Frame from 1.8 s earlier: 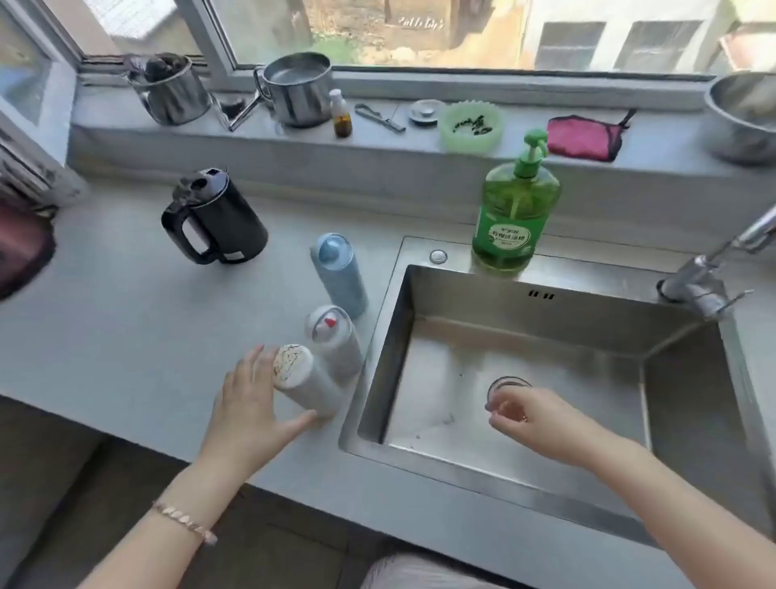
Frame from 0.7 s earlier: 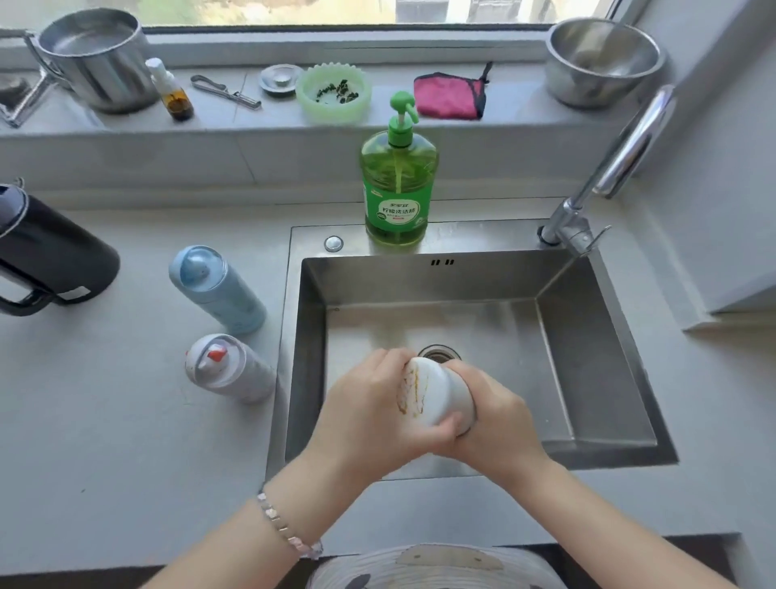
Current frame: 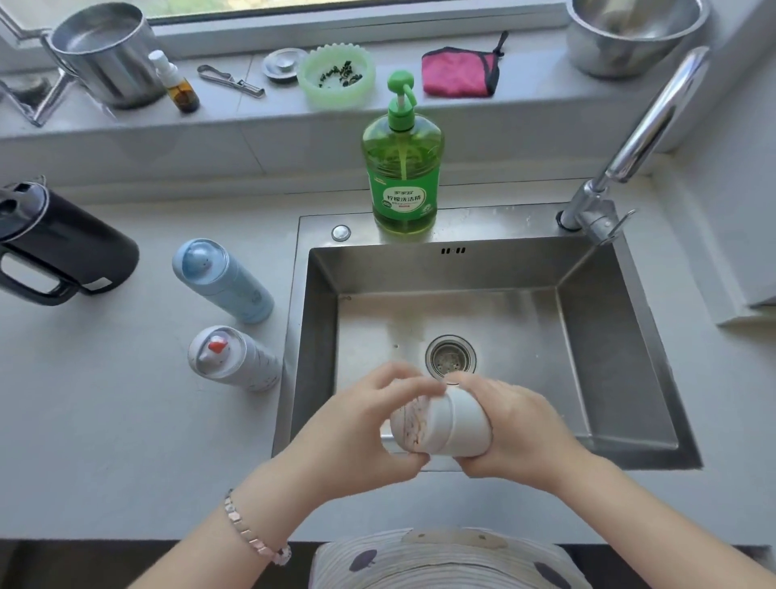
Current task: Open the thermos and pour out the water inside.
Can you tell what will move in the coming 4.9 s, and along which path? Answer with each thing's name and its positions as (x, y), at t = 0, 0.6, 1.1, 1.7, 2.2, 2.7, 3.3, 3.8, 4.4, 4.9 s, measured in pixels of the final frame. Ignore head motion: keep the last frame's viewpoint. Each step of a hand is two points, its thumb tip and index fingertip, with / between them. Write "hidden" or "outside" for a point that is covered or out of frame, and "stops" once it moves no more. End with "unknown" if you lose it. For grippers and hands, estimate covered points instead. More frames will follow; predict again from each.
plain white thermos body: (470, 424) (505, 421) (543, 427) (237, 425) (219, 425) stops
flat white lid with gold pattern: (421, 421) (308, 434) (284, 449) (166, 453) (196, 418) stops
white printed thermos body: (252, 366) (252, 366) (252, 366) (252, 366) (252, 366) (267, 360) (442, 438) (472, 428) (462, 444) (425, 413)
white domed lid with red loop: (217, 352) (217, 352) (217, 352) (217, 352) (217, 352) (241, 335) (401, 410) (435, 410) (408, 443) (365, 392)
left hand: (425, 455)/(449, 392) (333, 447)/(312, 397) (309, 458)/(287, 409) (186, 457)/(158, 425) (208, 429)/(190, 385) (123, 383)/(119, 356) (422, 462)/(429, 375) (432, 484)/(457, 355) (401, 481)/(430, 395) (411, 387)/(369, 364)
right hand: (456, 454)/(441, 377) (466, 422)/(476, 414) (491, 432)/(516, 416) (225, 455)/(216, 405) (283, 400)/(289, 342) (236, 377)/(243, 326) (410, 473)/(399, 398) (446, 467)/(427, 386) (424, 489)/(409, 400) (397, 439)/(406, 360)

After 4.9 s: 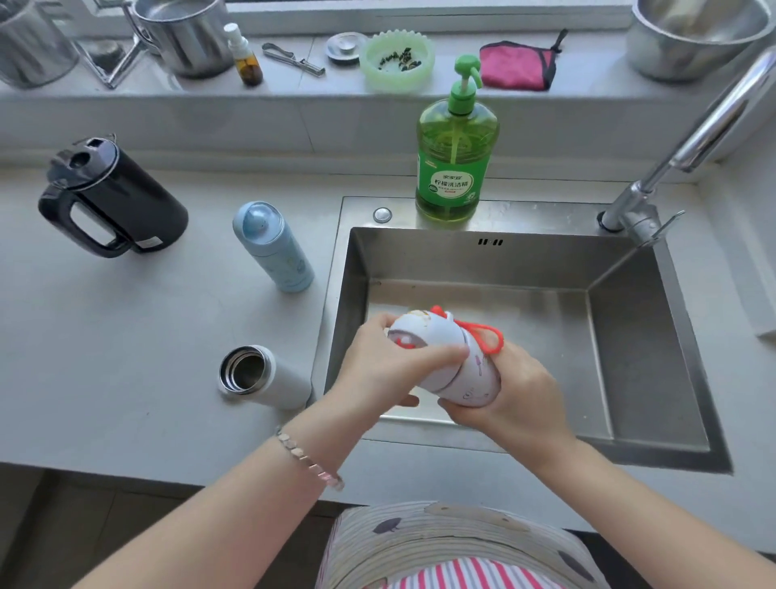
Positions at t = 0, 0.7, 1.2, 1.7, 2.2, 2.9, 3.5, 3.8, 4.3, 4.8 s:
white printed thermos body: (470, 379) (511, 374) (504, 370) (294, 297) (284, 309) stops
white domed lid with red loop: (426, 344) (328, 336) (260, 311) (165, 301) (230, 315) (231, 330) stops
light blue thermos body: (283, 261) (283, 261) (283, 261) (283, 261) (283, 261) (331, 245) (438, 334) (492, 365) (494, 345) (547, 361)
light blue domed lid with loop: (259, 226) (259, 226) (259, 226) (259, 226) (259, 226) (281, 220) (387, 289) (449, 326) (405, 286) (350, 318)
left hand: (468, 345)/(422, 325) (346, 366)/(323, 305) (289, 341)/(262, 281) (198, 323)/(166, 281) (244, 329)/(230, 297) (240, 242)/(228, 167) (403, 340)/(416, 239) (457, 370)/(457, 286) (427, 321)/(397, 275) (364, 348)/(346, 287)
right hand: (443, 399)/(457, 325) (477, 384)/(501, 346) (459, 377)/(486, 360) (279, 331)/(282, 276) (330, 308)/(331, 266) (299, 266)/(303, 210) (402, 362)/(410, 300) (456, 400)/(454, 317) (483, 372)/(497, 313) (513, 382)/(535, 340)

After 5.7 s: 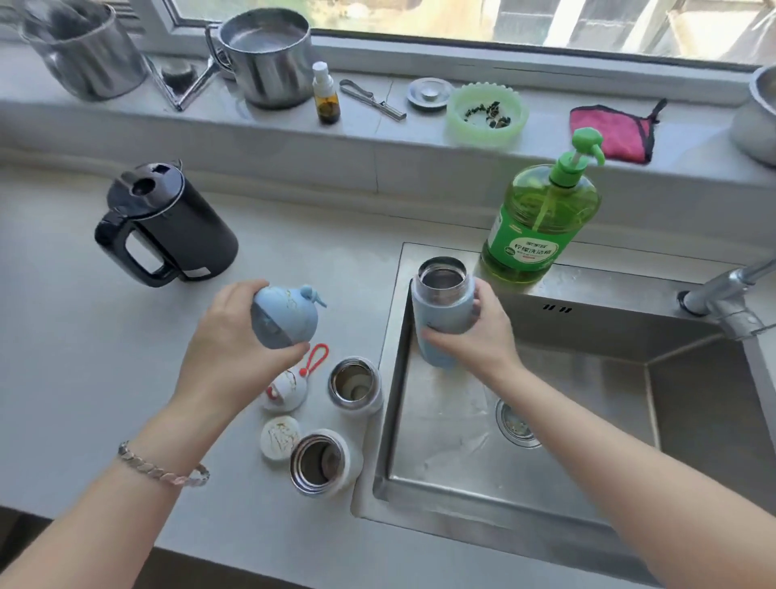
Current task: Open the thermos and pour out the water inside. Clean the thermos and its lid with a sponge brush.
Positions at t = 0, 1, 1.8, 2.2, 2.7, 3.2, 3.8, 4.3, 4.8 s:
light blue thermos body: (443, 310) (376, 319) stops
light blue domed lid with loop: (285, 316) (304, 337) hidden hidden hidden hidden hidden hidden hidden
yellow sponge brush with blue handle: hidden hidden hidden hidden hidden outside (664, 353) (651, 230) (635, 221)
left hand: (305, 348)/(272, 282) (309, 363)/(293, 309) (771, 256)/(732, 256) outside outside outside (580, 302)/(602, 289) (615, 128)/(594, 154) (597, 145)/(583, 166)
right hand: (417, 335)/(445, 290) (434, 375)/(431, 360) outside unknown

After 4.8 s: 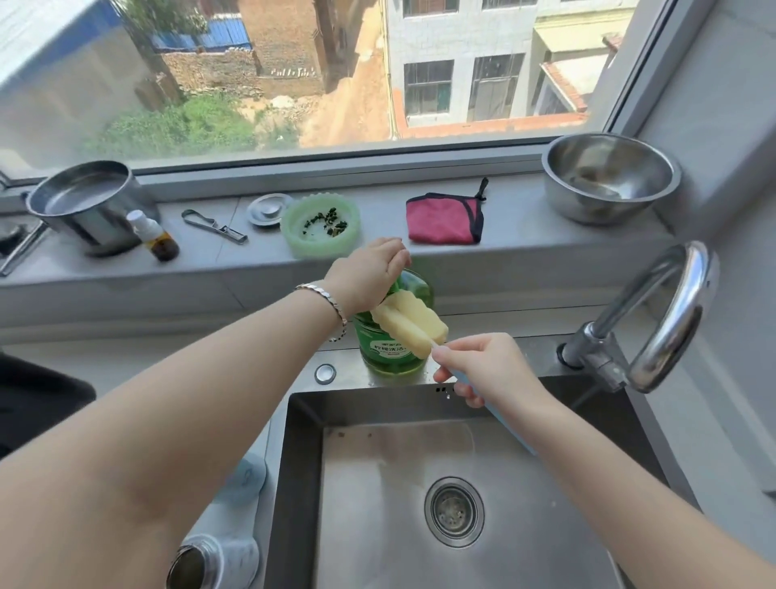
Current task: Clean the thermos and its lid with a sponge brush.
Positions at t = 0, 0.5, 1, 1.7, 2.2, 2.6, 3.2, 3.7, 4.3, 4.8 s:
plain white thermos body: outside outside outside outside outside (504, 585) (498, 585) (491, 567) outside outside
yellow sponge brush with blue handle: (426, 339) (428, 344) (430, 460) outside outside outside outside outside outside outside
left hand: (403, 250)/(405, 265) (399, 247)/(404, 263) (325, 462)/(332, 423) outside outside outside outside (434, 584)/outside outside outside
right hand: (434, 352)/(431, 361) (437, 361)/(432, 372) (453, 462)/(444, 473) outside outside outside/(582, 575) outside/(542, 579) outside/(568, 577) outside/(591, 580) outside/(593, 588)

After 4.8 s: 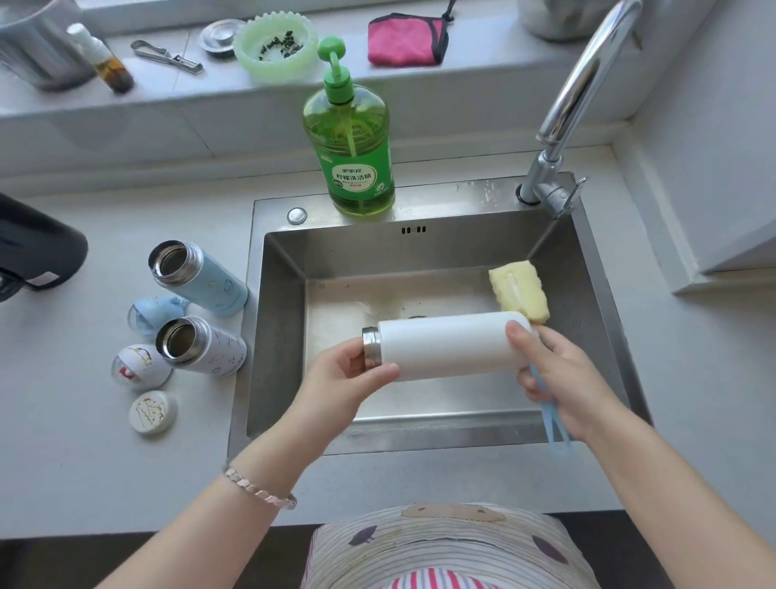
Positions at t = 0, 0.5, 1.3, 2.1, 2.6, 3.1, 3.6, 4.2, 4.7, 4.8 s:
plain white thermos body: (449, 345) (419, 336) (426, 308) (433, 306) (438, 355) (431, 340) (414, 330) (414, 326) stops
yellow sponge brush with blue handle: (525, 311) (487, 314) (461, 311) (434, 342) (502, 309) (520, 301) (433, 339) (433, 330) (416, 344) (452, 318)
left hand: (395, 366)/(400, 347) (379, 340)/(386, 333) (378, 305)/(386, 319) (377, 303)/(383, 316) (378, 329)/(383, 343) (379, 345)/(388, 340) (378, 335)/(383, 330) (370, 322)/(383, 332) (368, 315)/(379, 332) (365, 312)/(376, 329)
right hand: (505, 322)/(499, 325) (497, 345)/(476, 328) (489, 350)/(468, 318) (460, 383)/(443, 356) (478, 367)/(484, 327) (530, 317)/(509, 315) (466, 366)/(438, 342) (464, 360)/(436, 339) (449, 377)/(416, 359) (480, 349)/(454, 324)

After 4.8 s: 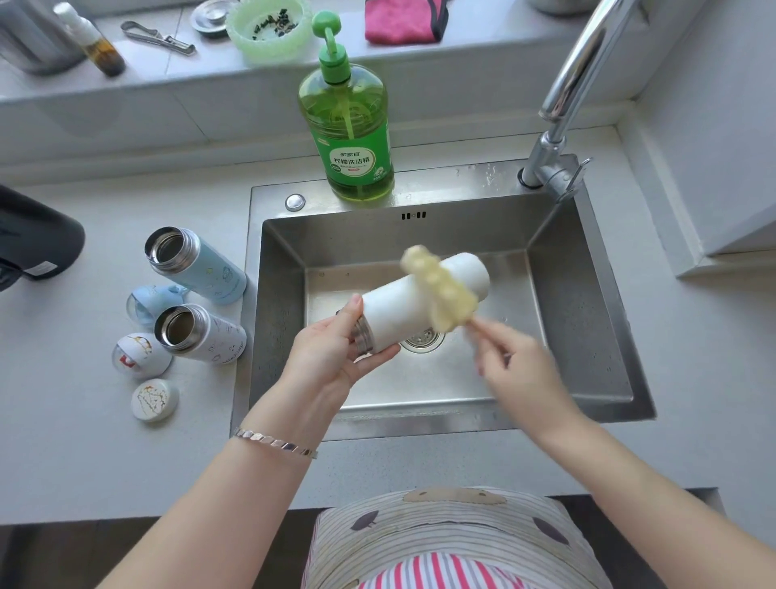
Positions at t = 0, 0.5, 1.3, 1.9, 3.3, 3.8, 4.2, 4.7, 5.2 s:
plain white thermos body: (416, 304) (419, 309) (439, 327) (422, 309) (432, 338) (439, 331) (406, 319) (409, 304) (394, 291)
yellow sponge brush with blue handle: (452, 302) (413, 338) (513, 285) (474, 296) (512, 286) (526, 287) (497, 293) (449, 307) (477, 316)
left hand: (364, 297)/(376, 314) (368, 303)/(376, 317) (387, 338)/(393, 323) (379, 325)/(388, 315) (376, 322)/(380, 336) (375, 340)/(388, 335) (335, 314)/(358, 329) (344, 303)/(365, 322) (333, 291)/(350, 316)
right hand: (480, 333)/(454, 309) (444, 369)/(414, 350) (496, 311)/(488, 307) (488, 326)/(469, 326) (495, 322)/(496, 312) (502, 294)/(513, 319) (507, 329)/(492, 321) (461, 343)/(444, 350) (492, 336)/(474, 349)

